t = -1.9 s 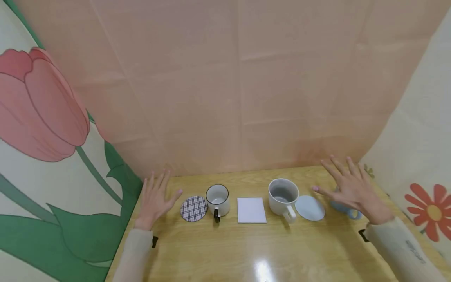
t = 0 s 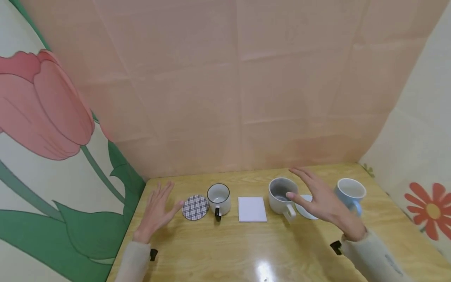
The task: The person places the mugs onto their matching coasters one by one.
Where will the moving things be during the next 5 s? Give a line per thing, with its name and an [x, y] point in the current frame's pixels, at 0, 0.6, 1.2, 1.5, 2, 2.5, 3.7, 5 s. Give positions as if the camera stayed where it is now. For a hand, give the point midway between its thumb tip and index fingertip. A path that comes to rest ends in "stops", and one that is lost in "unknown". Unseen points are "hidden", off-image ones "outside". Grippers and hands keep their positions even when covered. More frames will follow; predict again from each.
left hand: [186, 193] [188, 197] [190, 198] [191, 200] [192, 201] [195, 203] [196, 208] [197, 209]
right hand: [297, 181] [288, 187] [280, 194] [278, 195] [270, 199] [266, 201] [254, 208] [241, 213]

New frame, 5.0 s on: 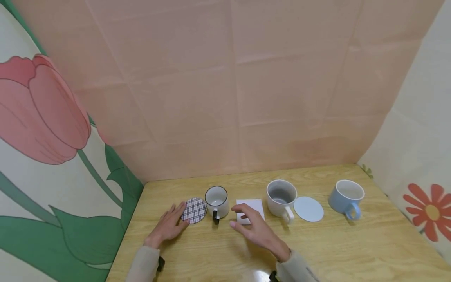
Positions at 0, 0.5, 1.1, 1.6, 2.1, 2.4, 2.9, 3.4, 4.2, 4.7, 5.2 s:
right hand: [239, 216] [237, 218] [231, 221] [225, 221] [222, 221] [220, 222] [219, 220] [218, 219] [222, 220] [222, 217] [220, 215]

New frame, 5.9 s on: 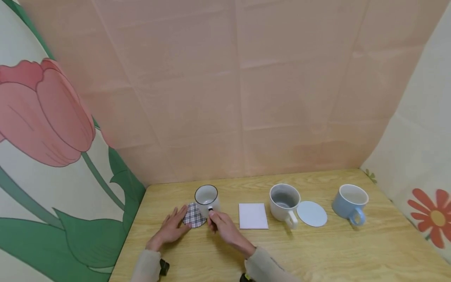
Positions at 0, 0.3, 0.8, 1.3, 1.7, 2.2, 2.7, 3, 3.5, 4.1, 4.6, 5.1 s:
small white mug with black rim and handle: [207, 201] [205, 199] [202, 200] [199, 202] [197, 203] [196, 203] [195, 204] stops
right hand: [218, 218] [216, 218] [214, 218] [212, 220] [209, 220] [207, 220] [206, 221] [205, 222] [203, 222] stops

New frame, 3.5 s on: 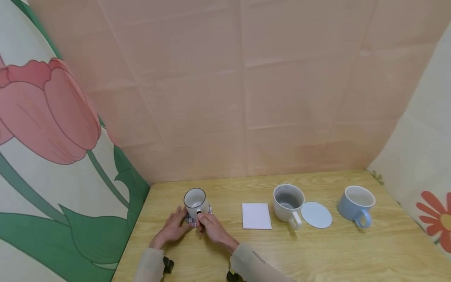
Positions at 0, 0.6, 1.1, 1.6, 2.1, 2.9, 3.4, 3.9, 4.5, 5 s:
right hand: [206, 221] [204, 223] [205, 223] [204, 223] [208, 219] [219, 216] [226, 216] [232, 217] [244, 219] [256, 218]

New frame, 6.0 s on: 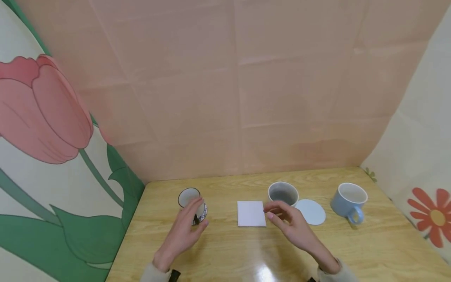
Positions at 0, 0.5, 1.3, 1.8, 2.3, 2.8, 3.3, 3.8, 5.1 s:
left hand: [215, 210] [222, 211] [234, 214] [239, 214] [245, 215] [247, 215] stops
right hand: [275, 212] [284, 212] [297, 212] [303, 212] [306, 215] [305, 217] [300, 218] [297, 220] [297, 221]

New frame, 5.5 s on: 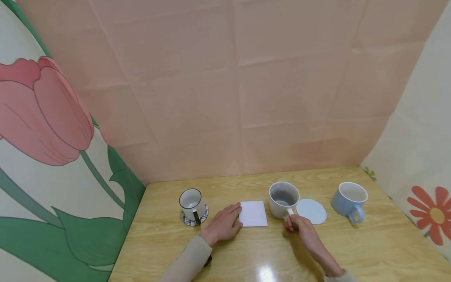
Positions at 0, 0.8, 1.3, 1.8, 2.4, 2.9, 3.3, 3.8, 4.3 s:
large white mug: [283, 200] [285, 197] [284, 195] [281, 194] [276, 195] [272, 194] [270, 193] [267, 194] [263, 195]
right hand: [299, 221] [301, 217] [301, 216] [300, 215] [296, 217] [294, 216] [290, 215] [288, 214] [284, 215]

